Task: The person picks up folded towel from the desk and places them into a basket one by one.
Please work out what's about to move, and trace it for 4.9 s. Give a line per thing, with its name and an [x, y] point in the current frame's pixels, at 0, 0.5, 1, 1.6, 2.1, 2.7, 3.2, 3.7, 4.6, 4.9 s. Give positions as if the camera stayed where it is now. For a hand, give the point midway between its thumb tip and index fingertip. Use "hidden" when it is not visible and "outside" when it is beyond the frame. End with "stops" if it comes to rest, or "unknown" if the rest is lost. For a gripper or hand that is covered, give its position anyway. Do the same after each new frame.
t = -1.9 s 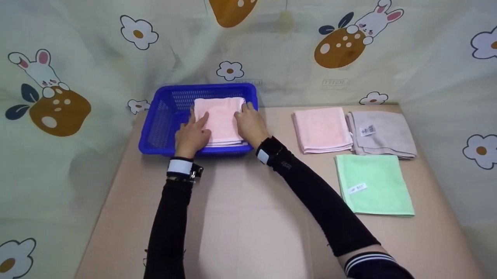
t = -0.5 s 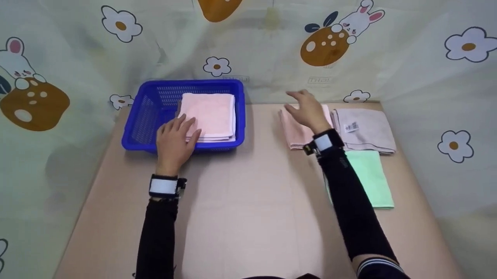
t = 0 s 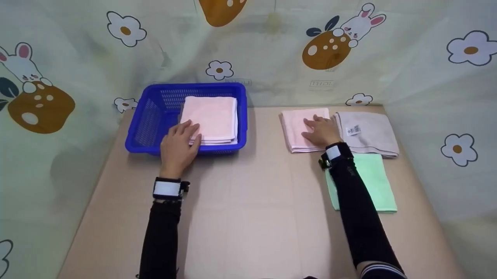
pink folded towel: [308, 129] [285, 134] [277, 136] [275, 150] [275, 174] [276, 175] [275, 175] [275, 175] [273, 159] [272, 156]
left hand: [196, 132] [196, 132] [197, 132] [197, 132] [196, 132] [223, 148] [248, 182] [251, 180] [252, 159] [249, 155]
right hand: [300, 128] [278, 132] [271, 134] [270, 149] [269, 173] [291, 155] [291, 162] [287, 166] [292, 155] [289, 152]

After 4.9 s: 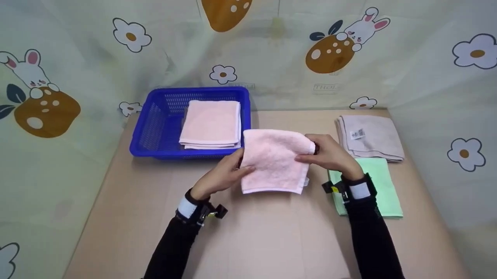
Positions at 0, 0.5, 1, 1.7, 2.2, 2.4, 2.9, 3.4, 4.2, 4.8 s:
pink folded towel: [276, 160] [248, 138] [215, 117] [210, 120] stops
green folded towel: [378, 184] [378, 184] [378, 184] [378, 184] [378, 184] [378, 184] [378, 184] [378, 184] [378, 184] [359, 187]
left hand: [252, 159] [215, 137] [186, 120] [189, 132] stops
right hand: [293, 156] [272, 121] [234, 107] [225, 117] [226, 121] [226, 121] [226, 121] [232, 114] [367, 161] [372, 172]

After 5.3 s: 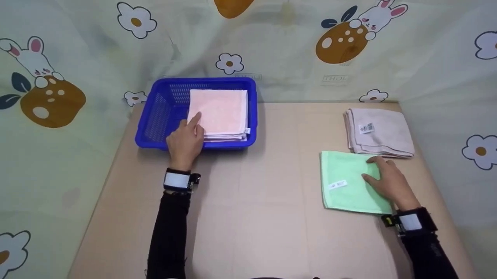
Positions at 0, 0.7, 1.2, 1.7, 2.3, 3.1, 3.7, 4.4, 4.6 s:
green folded towel: [356, 182] [302, 174] [285, 170] [284, 171] [284, 170] [286, 172] [285, 169] [287, 169] [290, 164]
left hand: [197, 120] [197, 120] [196, 120] [195, 119] [235, 154] [261, 176] [268, 163] [274, 166] [273, 165]
right hand: [362, 171] [310, 161] [292, 157] [296, 160] [295, 160] [295, 160] [295, 160] [297, 159] [302, 152]

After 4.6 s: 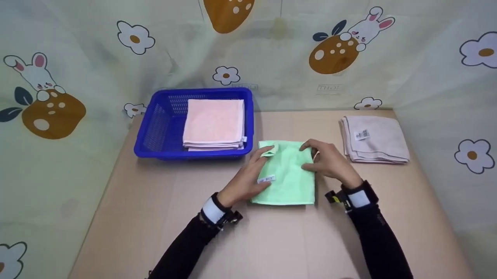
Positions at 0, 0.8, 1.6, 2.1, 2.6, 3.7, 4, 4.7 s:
green folded towel: [285, 173] [242, 133] [213, 115] [213, 118] [213, 119] [213, 118] [210, 118] [208, 117]
left hand: [269, 174] [220, 128] [194, 114] [198, 116] [198, 119] [197, 117] [196, 116] [207, 129]
right hand: [297, 161] [256, 120] [226, 109] [226, 113] [225, 115] [226, 114] [227, 111] [254, 109]

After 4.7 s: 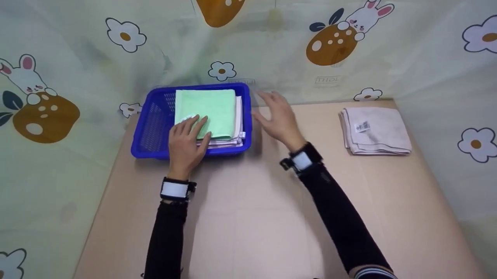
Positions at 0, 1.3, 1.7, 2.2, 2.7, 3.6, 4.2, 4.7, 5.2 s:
pale gray folded towel: [375, 130] [371, 131] [341, 132] [296, 133] [290, 136] [286, 171] stops
right hand: [251, 104] [385, 138] [354, 138] [308, 141] [302, 142] [307, 177] [305, 174] [301, 169] [300, 160]

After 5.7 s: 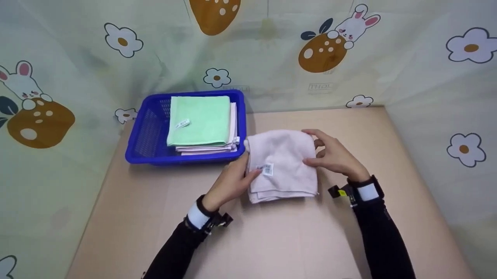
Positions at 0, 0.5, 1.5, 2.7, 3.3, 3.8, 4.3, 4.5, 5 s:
pale gray folded towel: [281, 164] [265, 140] [200, 102] [203, 113] stops
left hand: [254, 163] [230, 144] [177, 112] [182, 124] [183, 126] [183, 126] [183, 123] [182, 121] [180, 117]
right hand: [299, 149] [288, 127] [226, 92] [222, 112] [224, 115] [224, 115] [224, 114] [225, 112] [227, 109]

